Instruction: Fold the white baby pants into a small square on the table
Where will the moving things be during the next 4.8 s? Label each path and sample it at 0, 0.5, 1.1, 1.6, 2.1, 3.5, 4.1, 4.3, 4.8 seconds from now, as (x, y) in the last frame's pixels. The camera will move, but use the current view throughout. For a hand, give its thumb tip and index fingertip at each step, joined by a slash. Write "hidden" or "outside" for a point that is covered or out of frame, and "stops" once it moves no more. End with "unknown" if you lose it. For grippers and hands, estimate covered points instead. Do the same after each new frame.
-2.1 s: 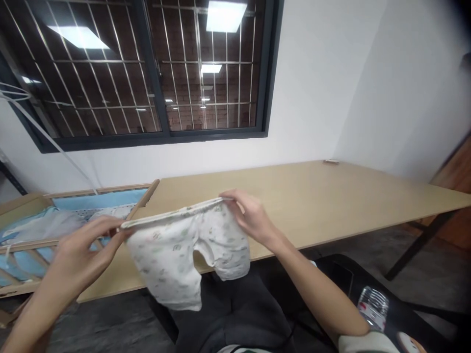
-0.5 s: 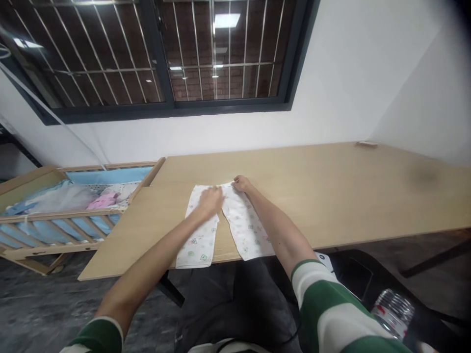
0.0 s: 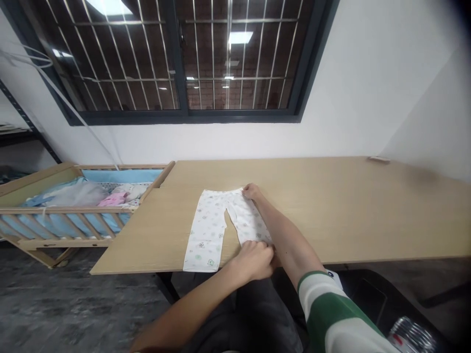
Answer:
white patterned baby pants: (223, 222) (215, 224) (204, 234) (203, 234) (204, 231) (204, 231) (209, 233) (211, 233) (218, 245)
left hand: (275, 261)/(270, 257) (239, 245)/(237, 260) (188, 256)/(187, 270) (201, 267)/(196, 254) (215, 283)/(211, 266) (220, 276)/(219, 259) (187, 272)/(201, 266) (187, 272)/(201, 266) (189, 276)/(198, 270)
right hand: (244, 193)/(243, 193) (233, 183)/(236, 185) (205, 191)/(205, 193) (197, 192)/(197, 193) (183, 269)/(172, 255) (206, 200)/(203, 190) (221, 272)/(209, 262) (225, 269)/(211, 262) (233, 274)/(226, 267)

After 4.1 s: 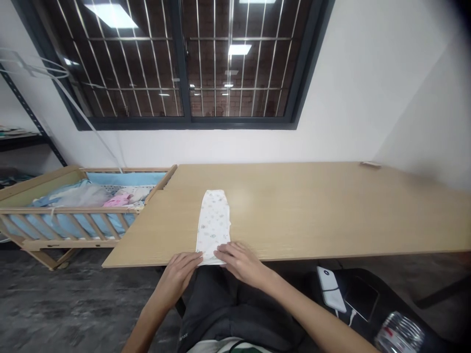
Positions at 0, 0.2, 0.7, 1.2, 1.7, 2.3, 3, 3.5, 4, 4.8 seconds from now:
white patterned baby pants: (213, 227) (215, 226) (223, 234) (217, 221) (220, 221) (217, 221) (217, 221) (216, 219) (217, 225) (216, 220)
left hand: (192, 264)/(205, 259) (193, 264)/(204, 259) (196, 264)/(204, 259) (207, 199)/(208, 202) (219, 224)/(215, 218) (224, 252)/(219, 237) (221, 248)/(217, 234) (202, 235)/(204, 236) (204, 235)/(202, 234) (207, 215)/(200, 207)
right hand: (223, 264)/(212, 255) (227, 261)/(214, 255) (235, 260)/(228, 255) (224, 201)/(223, 200) (216, 207)/(214, 199) (204, 225)/(198, 216) (212, 206)/(210, 198) (224, 247)/(222, 234) (231, 226)/(228, 223) (227, 212)/(227, 202)

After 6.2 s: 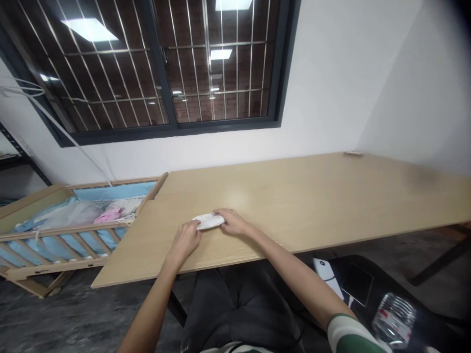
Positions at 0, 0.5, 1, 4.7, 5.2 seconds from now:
white patterned baby pants: (209, 222) (213, 230) (214, 234) (139, 318) (138, 317)
left hand: (198, 230)/(201, 223) (205, 235)/(198, 227) (225, 250)/(216, 238) unknown
right hand: (222, 224)/(213, 213) (212, 212)/(215, 203) (206, 227)/(201, 219) outside/(140, 303) (180, 273)/(175, 268)

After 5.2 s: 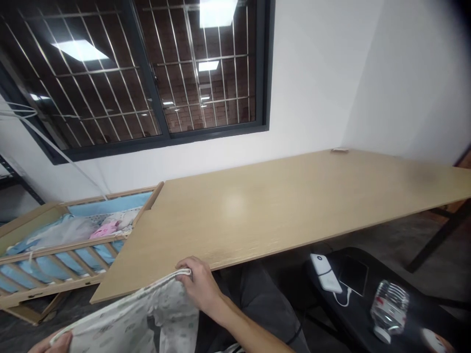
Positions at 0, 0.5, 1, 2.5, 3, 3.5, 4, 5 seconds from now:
white patterned baby pants: (140, 322) (182, 254) (217, 222) (215, 226) (213, 225) (204, 227) (199, 237) (193, 230)
right hand: (179, 276)/(174, 271) (221, 211)/(209, 207) (233, 181)/(228, 179) (228, 197)/(228, 196) (230, 197)/(229, 194) (218, 190)/(217, 189) (197, 200)/(196, 195) (186, 269)/(174, 260)

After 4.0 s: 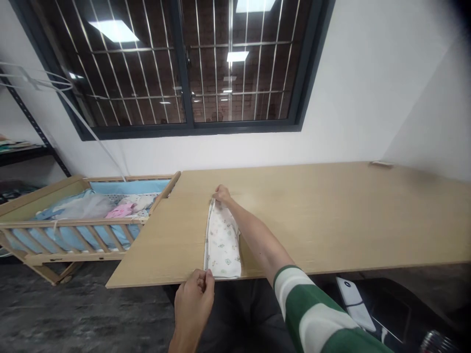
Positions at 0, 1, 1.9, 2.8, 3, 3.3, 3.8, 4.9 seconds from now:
white patterned baby pants: (223, 242) (224, 237) (224, 237) (225, 240) (226, 241) (231, 246) (238, 250) (227, 232)
left hand: (208, 270)/(208, 286) (237, 298)/(232, 276) (237, 296)/(235, 270) (201, 283)/(215, 276) (199, 283)/(216, 276) (201, 288)/(217, 278) (207, 271)/(215, 264) (242, 267)/(227, 254)
right hand: (216, 197)/(216, 191) (207, 276)/(193, 262) (215, 211)/(213, 201) (239, 284)/(224, 280) (241, 282)/(228, 274) (245, 287)/(231, 281) (257, 272)/(243, 265) (211, 255)/(198, 244)

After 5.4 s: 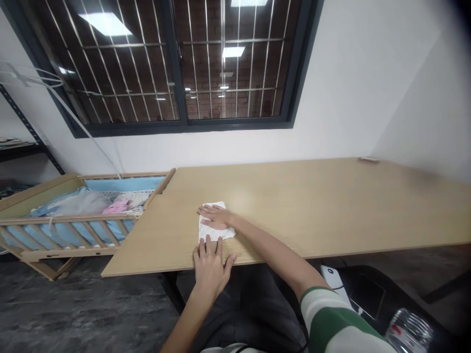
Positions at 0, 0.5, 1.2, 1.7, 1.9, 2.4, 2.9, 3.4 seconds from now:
white patterned baby pants: (215, 224) (215, 224) (215, 222) (214, 233) (214, 235) (213, 224) stops
left hand: (230, 254)/(220, 237) (229, 254)/(219, 237) (203, 240)/(206, 239) (202, 252)/(202, 253) (202, 257)/(201, 250) (197, 221)/(197, 222) (210, 219)/(199, 208) (217, 230)/(206, 218)
right hand: (201, 221)/(197, 211) (201, 213)/(198, 206) (218, 240)/(217, 232) (232, 249)/(223, 246) (230, 242)/(224, 242) (223, 215)/(224, 212) (218, 215)/(216, 205) (216, 223)/(213, 212)

